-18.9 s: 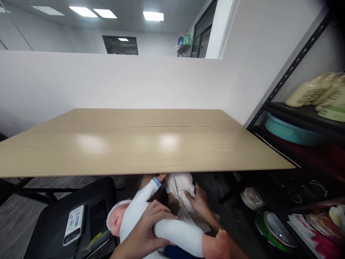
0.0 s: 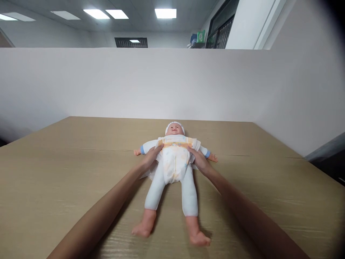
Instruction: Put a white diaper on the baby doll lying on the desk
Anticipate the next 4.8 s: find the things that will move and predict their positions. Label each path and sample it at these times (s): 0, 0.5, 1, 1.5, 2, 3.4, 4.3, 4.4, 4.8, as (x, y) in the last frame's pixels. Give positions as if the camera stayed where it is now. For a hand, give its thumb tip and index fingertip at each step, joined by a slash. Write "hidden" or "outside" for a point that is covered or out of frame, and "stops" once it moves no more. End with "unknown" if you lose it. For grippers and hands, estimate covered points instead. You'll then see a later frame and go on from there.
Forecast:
white diaper with orange print: (175, 160) (174, 174) (175, 179) (174, 184) (173, 184) (173, 181) (170, 185) stops
left hand: (165, 144)/(169, 147) (160, 155)/(162, 160) (193, 162)/(193, 161) (194, 176)/(195, 163) (192, 175)/(196, 156) (147, 172)/(145, 172) (158, 160)/(153, 170) (157, 159)/(154, 169) (156, 160)/(155, 170)
right hand: (187, 147)/(183, 147) (195, 167)/(194, 165) (198, 180)/(203, 181) (203, 172)/(212, 180) (186, 160)/(192, 168) (193, 154)/(194, 160) (159, 179)/(157, 179) (158, 179)/(155, 177) (159, 179)/(158, 182)

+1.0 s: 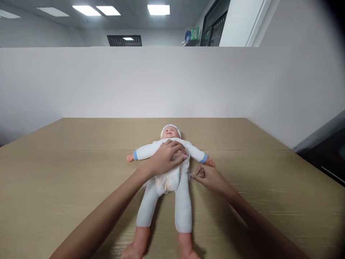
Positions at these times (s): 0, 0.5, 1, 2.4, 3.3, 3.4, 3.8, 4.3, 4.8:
left hand: (185, 157)/(186, 156) (187, 171)/(189, 158) (185, 170)/(189, 152) (143, 169)/(140, 169) (153, 158)/(148, 167) (151, 157)/(149, 166) (149, 157)/(150, 167) (154, 154)/(152, 166) (154, 158)/(153, 166)
right hand: (192, 175)/(197, 175) (196, 166)/(205, 173) (179, 156)/(186, 164) (185, 150)/(187, 155) (153, 175)/(152, 176) (152, 175)/(149, 174) (153, 175)/(153, 178) (164, 160)/(154, 157) (164, 160)/(154, 156)

